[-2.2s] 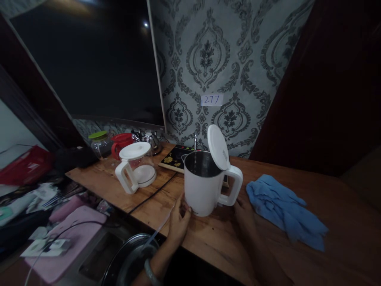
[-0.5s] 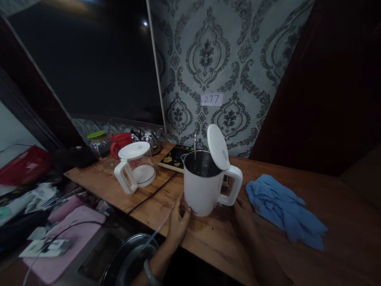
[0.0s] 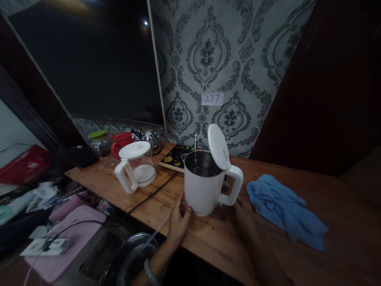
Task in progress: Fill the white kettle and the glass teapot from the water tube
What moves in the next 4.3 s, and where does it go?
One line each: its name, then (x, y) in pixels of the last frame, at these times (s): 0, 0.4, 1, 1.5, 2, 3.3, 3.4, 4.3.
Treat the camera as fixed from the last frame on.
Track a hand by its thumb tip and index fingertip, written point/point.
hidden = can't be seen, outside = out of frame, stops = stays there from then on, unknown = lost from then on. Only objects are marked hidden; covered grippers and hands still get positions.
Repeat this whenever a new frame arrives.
left hand: (191, 205)/(185, 191) (191, 206)/(185, 191) (191, 205)/(185, 191) (191, 205)/(186, 189) (191, 203)/(188, 186) stops
right hand: (228, 195)/(223, 197) (227, 195)/(224, 196) (228, 194)/(223, 195) (227, 198)/(223, 197) (225, 210)/(228, 191) (224, 213)/(232, 191) (225, 213)/(233, 191) (223, 203)/(228, 184)

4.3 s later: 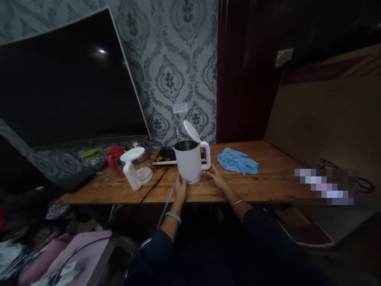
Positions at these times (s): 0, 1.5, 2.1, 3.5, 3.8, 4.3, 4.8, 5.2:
right hand: (205, 171)/(206, 161) (207, 174)/(207, 165) (207, 177)/(204, 170) (211, 179)/(205, 178) stops

